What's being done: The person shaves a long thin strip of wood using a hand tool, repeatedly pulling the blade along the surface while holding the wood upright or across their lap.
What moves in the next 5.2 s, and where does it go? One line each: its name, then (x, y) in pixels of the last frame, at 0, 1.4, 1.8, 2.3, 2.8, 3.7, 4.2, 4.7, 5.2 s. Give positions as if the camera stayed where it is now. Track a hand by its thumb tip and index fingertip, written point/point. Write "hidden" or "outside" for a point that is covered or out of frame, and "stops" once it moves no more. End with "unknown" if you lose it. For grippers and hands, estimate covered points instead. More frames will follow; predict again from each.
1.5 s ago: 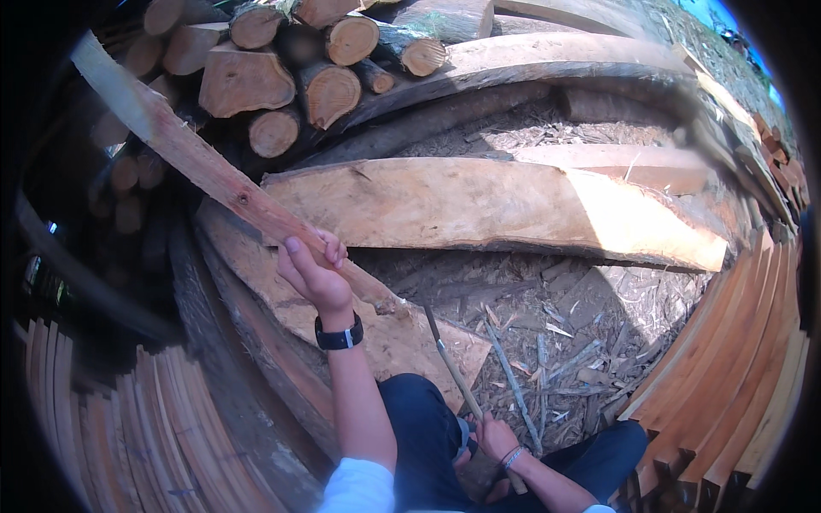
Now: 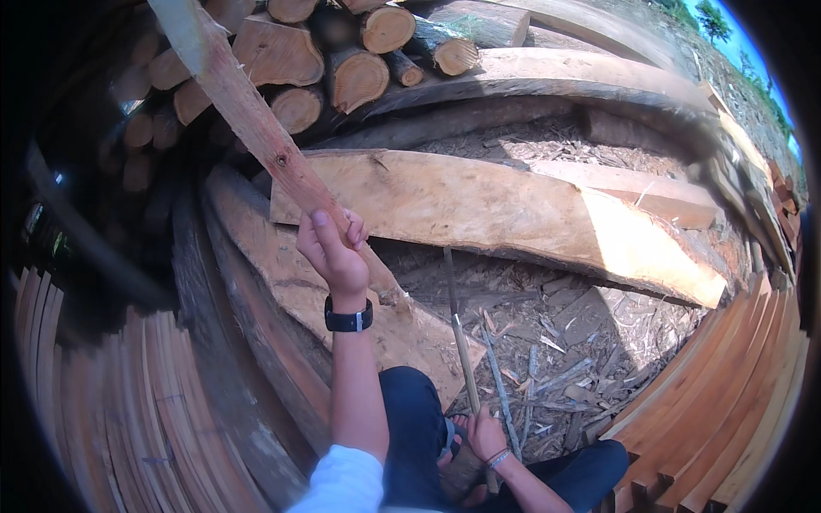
long thin wooden strip: (303, 187) (304, 187) (286, 188) (290, 190) (295, 185) (288, 187) (296, 186) (279, 203) (292, 191)
long wooden-handled knife: (462, 346) (438, 374) (441, 371) (461, 347) (456, 345) (442, 374) (443, 381) (444, 368) (455, 344)
left hand: (310, 212)/(343, 217) (312, 212)/(345, 215) (296, 212)/(329, 213) (297, 215)/(330, 217) (303, 210)/(336, 214) (300, 212)/(330, 217) (310, 208)/(335, 217) (296, 222)/(328, 222) (307, 213)/(331, 220)
right hand: (470, 419)/(479, 419) (455, 428)/(456, 436) (459, 428)/(468, 423) (469, 412)/(465, 420) (468, 418)/(477, 415) (461, 423)/(469, 420) (461, 429)/(471, 426) (465, 423)/(475, 421) (467, 414)/(477, 411)

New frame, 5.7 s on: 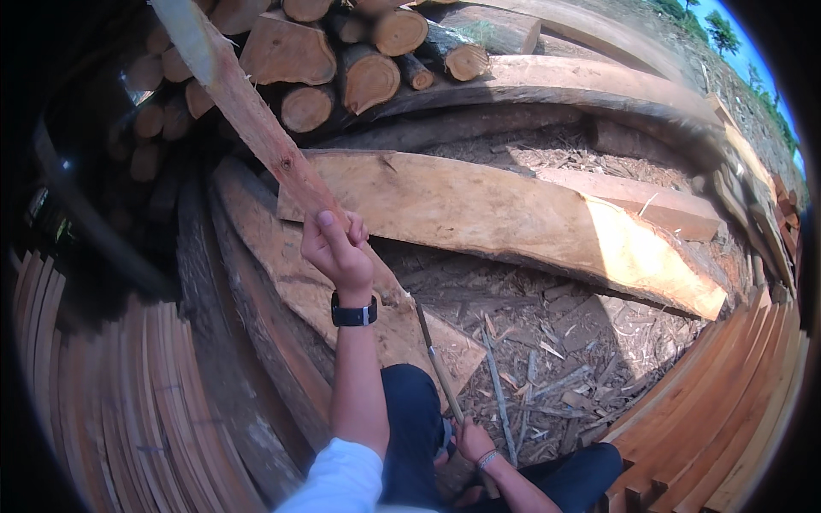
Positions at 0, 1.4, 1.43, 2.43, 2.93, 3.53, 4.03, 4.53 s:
long thin wooden strip: (305, 189) (290, 197) (288, 196) (325, 187) (333, 186) (325, 187) (341, 186) (322, 186)
long wooden-handled knife: (443, 376) (434, 372) (436, 371) (457, 342) (441, 365) (465, 333) (441, 365) (441, 365)
left hand: (321, 208)/(342, 215) (301, 220)/(331, 225) (301, 220)/(332, 225) (334, 214)/(360, 217) (339, 212)/(366, 216) (329, 214)/(357, 217) (347, 212)/(373, 217) (333, 213)/(360, 217)
right hand: (458, 427)/(467, 424) (447, 427)/(450, 430) (449, 425)/(452, 427) (462, 415)/(472, 414) (456, 417)/(466, 417) (460, 408)/(465, 410) (457, 418)/(466, 415) (459, 411)/(457, 421)

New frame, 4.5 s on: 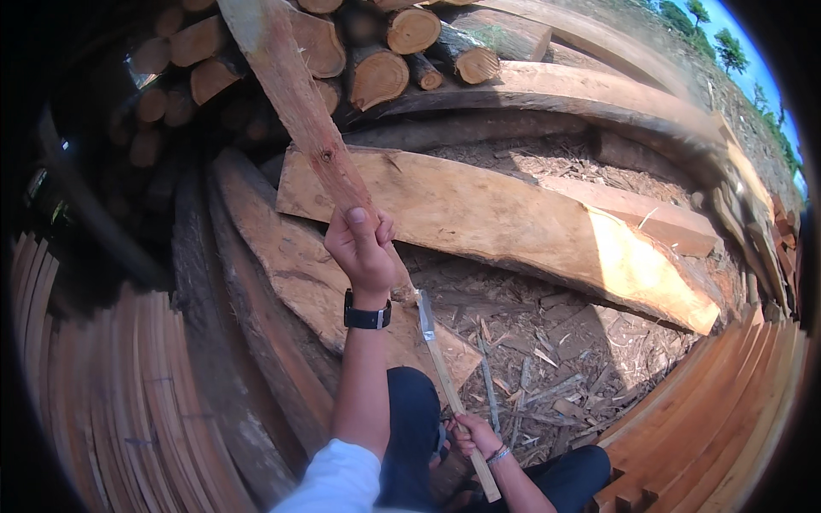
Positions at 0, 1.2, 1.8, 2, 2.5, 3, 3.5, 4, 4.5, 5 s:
long thin wooden strip: (340, 181) (357, 180) (353, 182) (345, 179) (342, 181) (345, 180) (334, 180) (321, 182) (278, 188) (270, 191)
long wooden-handled knife: (441, 368) (445, 369) (441, 369) (451, 364) (438, 367) (439, 370) (448, 367) (439, 371) (462, 359) (460, 348)
left hand: (351, 210)/(377, 215) (361, 208)/(387, 215) (358, 211)/(384, 216) (353, 209)/(379, 216) (350, 208)/(375, 214) (352, 208)/(378, 217) (342, 206)/(369, 214) (338, 208)/(367, 216) (294, 210)/(327, 213) (287, 208)/(315, 211)

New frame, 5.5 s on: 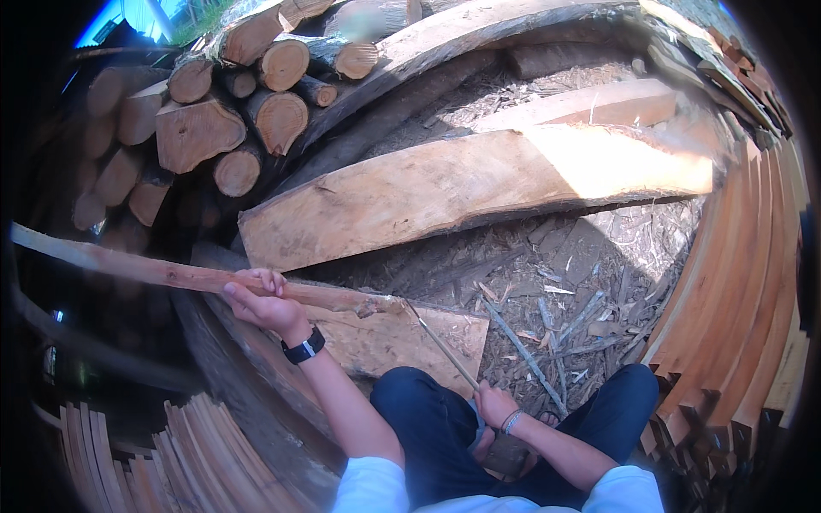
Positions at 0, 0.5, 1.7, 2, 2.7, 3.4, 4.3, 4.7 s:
long thin wooden strip: (205, 280) (203, 285) (462, 195) (404, 199) (202, 368) (206, 365) stops
long wooden-handled knife: (445, 349) (446, 362) (472, 353) (458, 339) (425, 360) (432, 351) (425, 351) (403, 354)
left hand: (220, 287)/(251, 278) (215, 292)/(246, 281) (444, 218)/(431, 207) (411, 228)/(390, 218) (201, 355)/(238, 361) (205, 348)/(243, 362) stops
right hand: (478, 394)/(487, 393) (471, 389)/(470, 406) (487, 388)/(496, 389) (490, 381)/(497, 384) (473, 395)/(482, 395) (472, 391)/(480, 395) (469, 391)/(475, 399) (464, 399)/(473, 401)

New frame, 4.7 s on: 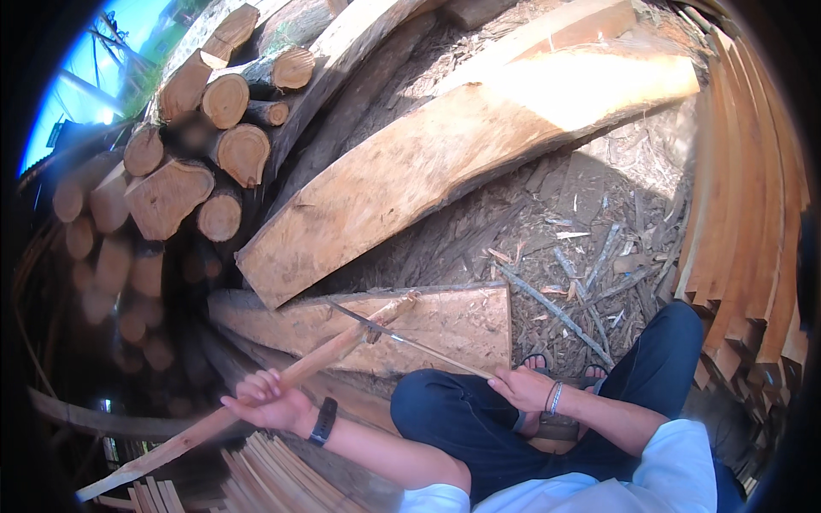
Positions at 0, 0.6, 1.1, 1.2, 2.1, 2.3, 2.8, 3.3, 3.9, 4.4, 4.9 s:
long wooden-handled knife: (423, 349) (452, 338) (450, 335) (434, 342) (448, 336) (445, 337) (439, 342) (435, 344) (432, 346) (428, 348) (453, 338)

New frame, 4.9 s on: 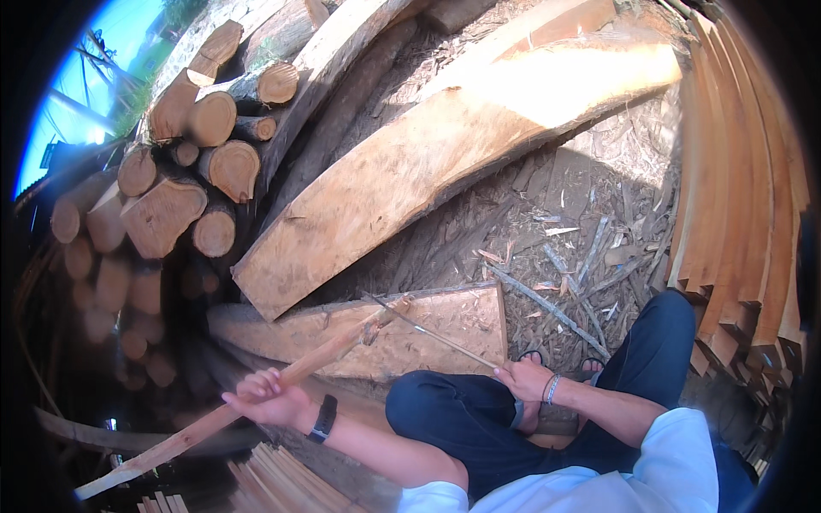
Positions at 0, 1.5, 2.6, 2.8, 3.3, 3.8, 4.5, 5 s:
long wooden-handled knife: (445, 341) (423, 345) (432, 344) (433, 339) (417, 348) (415, 348) (439, 343) (451, 335)

